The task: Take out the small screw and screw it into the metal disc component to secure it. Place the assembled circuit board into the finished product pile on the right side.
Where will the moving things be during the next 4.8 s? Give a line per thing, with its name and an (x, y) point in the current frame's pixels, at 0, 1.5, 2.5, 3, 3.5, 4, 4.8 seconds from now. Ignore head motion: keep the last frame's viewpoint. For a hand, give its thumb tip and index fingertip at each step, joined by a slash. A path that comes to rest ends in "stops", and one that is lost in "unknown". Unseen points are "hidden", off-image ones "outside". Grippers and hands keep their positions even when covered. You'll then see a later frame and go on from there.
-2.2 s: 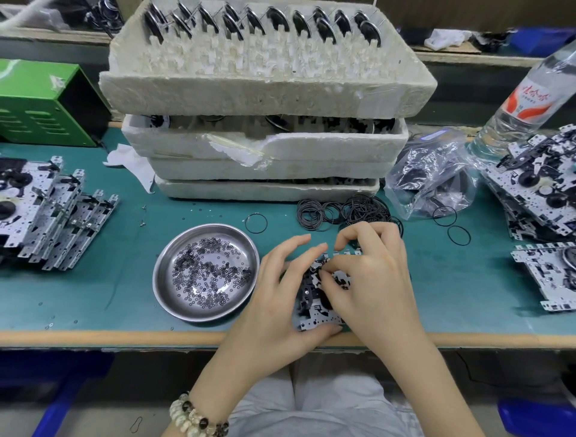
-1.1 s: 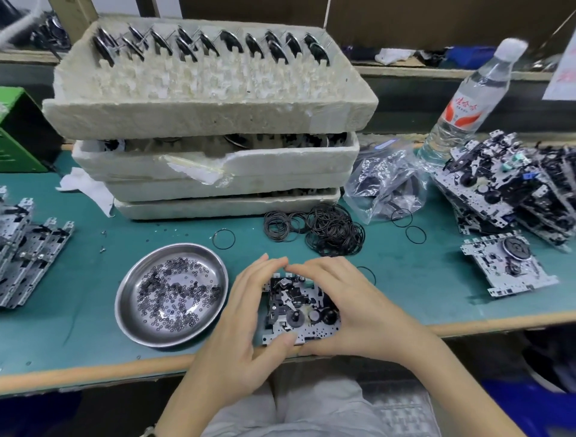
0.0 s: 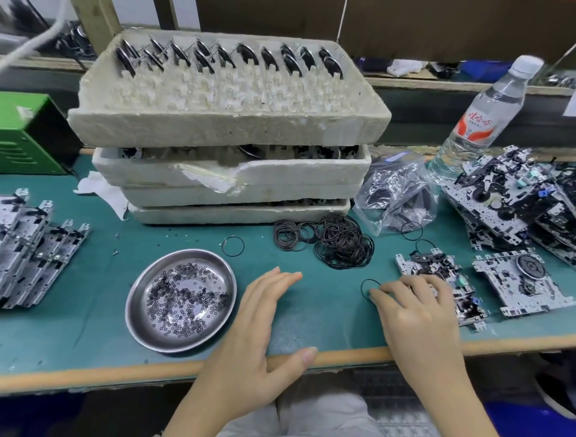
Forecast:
metal cassette mechanism board: hidden outside (81, 236) (65, 245) (21, 209) (298, 280) (318, 297)
stack of mechanism boards: (32, 250) outside (82, 249) (104, 255) stops
thin black rubber belt: (372, 290) (368, 279) (363, 280) (375, 280) (375, 279) (350, 278) hidden
left hand: (315, 344)/(302, 276) (75, 253)/(81, 222) (168, 251)/(164, 238) (125, 202)/(94, 203) outside (285, 233)/(279, 285) (292, 273)/(287, 266)
right hand: (387, 286)/(383, 296) (385, 288)/(384, 291) (380, 290)/(380, 291) (390, 289)/(391, 285) (386, 290)/(384, 285) (364, 280)/(361, 282) (345, 286)/(339, 283)

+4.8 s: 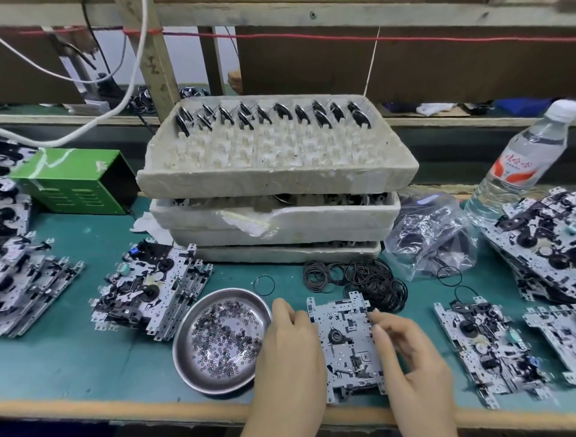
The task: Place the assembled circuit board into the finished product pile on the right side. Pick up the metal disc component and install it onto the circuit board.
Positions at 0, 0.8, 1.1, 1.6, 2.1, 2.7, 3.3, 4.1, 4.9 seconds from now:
metal cassette mechanism board: (347, 347) (352, 353) (352, 353) (352, 353) (352, 353) (352, 353) (352, 353) (352, 353) (363, 344)
metal flywheel disc: hidden hidden hidden (304, 216) (343, 315) (346, 319) (371, 340) (369, 349) (378, 320)
thin black rubber belt: hidden (401, 321) (401, 322) (400, 319) (355, 309) (373, 316) (404, 335) hidden hidden
left hand: (320, 318)/(315, 310) (236, 104)/(228, 111) (238, 107)/(229, 114) (295, 207)/(295, 215) (340, 323)/(327, 328) (320, 318)/(332, 323) (348, 324)/(341, 326) (357, 332)/(342, 305) (347, 334)/(333, 321)
right hand: (375, 335)/(369, 332) (415, 318)/(417, 321) (415, 317)/(417, 321) (415, 314)/(416, 311) (364, 301)/(366, 321) (385, 307)/(371, 311) (383, 349)/(412, 340) (376, 364)/(410, 360) (375, 335)/(407, 351)

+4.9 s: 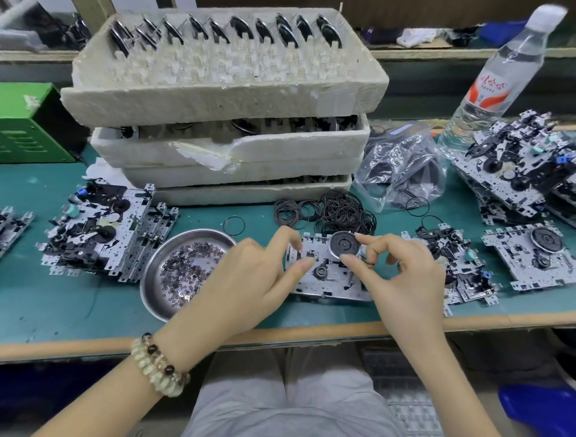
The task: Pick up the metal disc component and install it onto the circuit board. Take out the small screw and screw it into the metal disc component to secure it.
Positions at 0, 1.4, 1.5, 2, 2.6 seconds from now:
metal cassette mechanism board: (329, 268) (331, 276) (331, 276) (340, 281) (333, 275)
left hand: (313, 257)/(301, 250) (355, 246)/(347, 245) (355, 246)/(347, 244) (332, 253)/(347, 255) (298, 254)/(306, 233)
right hand: (342, 260)/(371, 270) (301, 295)/(324, 296) (301, 299)/(325, 299) (394, 270)/(395, 279) (377, 264)/(385, 295)

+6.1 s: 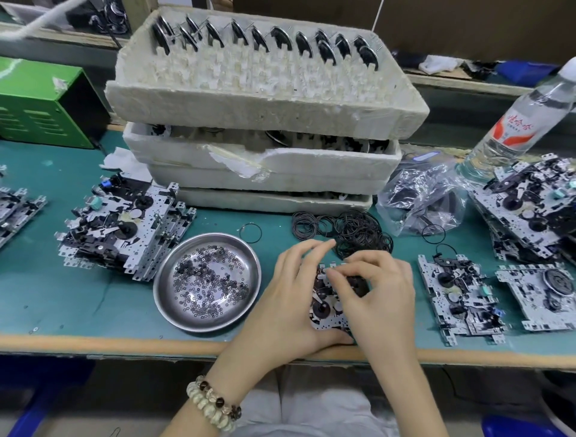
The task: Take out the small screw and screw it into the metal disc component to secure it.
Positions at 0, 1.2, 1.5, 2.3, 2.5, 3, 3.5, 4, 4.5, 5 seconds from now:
metal cassette mechanism board: (337, 297) (338, 298) (340, 299) (335, 296) (334, 297) (333, 301) (337, 300) (350, 303) (468, 279) (469, 290)
left hand: (352, 339)/(333, 249) (355, 336)/(330, 247) (356, 335)/(331, 246) (354, 331)/(330, 239) (353, 331)/(331, 239) (347, 331)/(326, 243) (319, 313)/(327, 255) (307, 314)/(330, 263) (309, 317)/(332, 272) (309, 317)/(333, 273)
right hand: (328, 272)/(330, 275) (313, 271)/(319, 278) (309, 273)/(315, 276) (320, 279)/(327, 281) (329, 279)/(333, 283) (323, 281)/(329, 283) (317, 328)/(316, 262) (337, 347)/(336, 263) (432, 281)/(494, 254) (388, 282)/(410, 249)

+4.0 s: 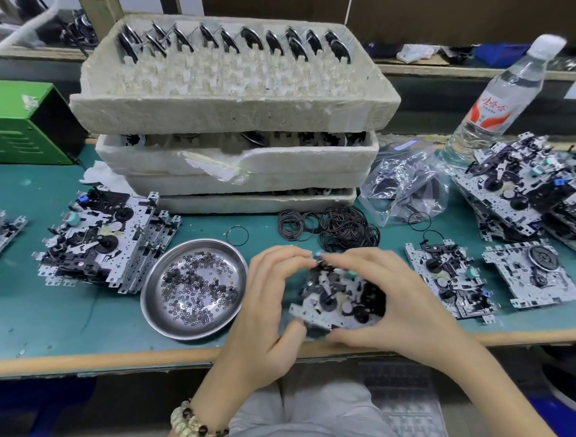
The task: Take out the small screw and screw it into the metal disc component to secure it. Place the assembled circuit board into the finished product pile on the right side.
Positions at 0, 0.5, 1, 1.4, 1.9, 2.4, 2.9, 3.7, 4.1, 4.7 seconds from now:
metal cassette mechanism board: (338, 297) (455, 263) (457, 274) stops
metal cassette mechanism board: (97, 237) (97, 237) (97, 237) (97, 237) (99, 228) (79, 212) (152, 238) (308, 268) (303, 287) (305, 287)
left hand: (296, 312)/(314, 260) (298, 314)/(318, 268) (298, 314)/(319, 269) (295, 316)/(318, 280) (138, 213)/(106, 210) (70, 173)/(63, 193) (157, 177)/(151, 227) (272, 248)/(282, 264) (266, 255)/(261, 250) (283, 17)/(280, 36)
right hand: (328, 342)/(320, 259) (419, 267)/(478, 236) (375, 272)/(394, 238) (357, 246)/(359, 241) (367, 241)/(365, 238) (361, 241)/(360, 239) (362, 244)/(358, 243) (372, 240)/(369, 239) (361, 240)/(362, 243) (357, 249)/(356, 248)

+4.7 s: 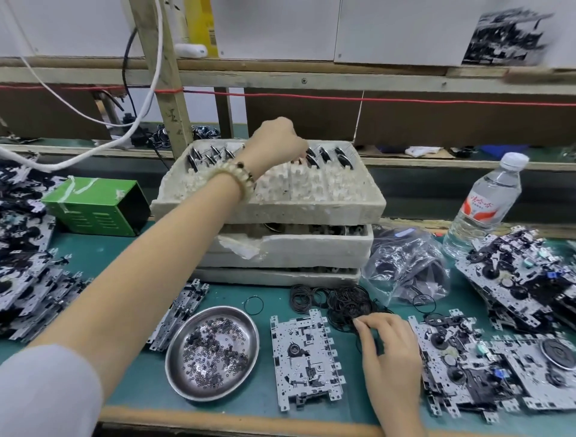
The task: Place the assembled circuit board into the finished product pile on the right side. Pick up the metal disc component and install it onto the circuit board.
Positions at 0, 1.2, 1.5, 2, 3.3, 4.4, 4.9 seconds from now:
metal flywheel disc: hidden (303, 193) (293, 279) (281, 297) (321, 346) (324, 346) (318, 366)
thin black rubber belt: hidden (374, 305) (343, 281) (289, 298) hidden hidden hidden
left hand: (298, 146)/(296, 156) (293, 189)/(292, 203) (280, 279)/(284, 282) (267, 295)/(272, 303) (299, 333)/(299, 334) (298, 331)/(299, 333) (316, 328)/(315, 312)
right hand: (357, 326)/(357, 325) (376, 314)/(376, 316) (356, 287)/(350, 289) (297, 292)/(298, 298) (324, 351)/(351, 348) (329, 349)/(353, 351) (317, 380)/(347, 376)

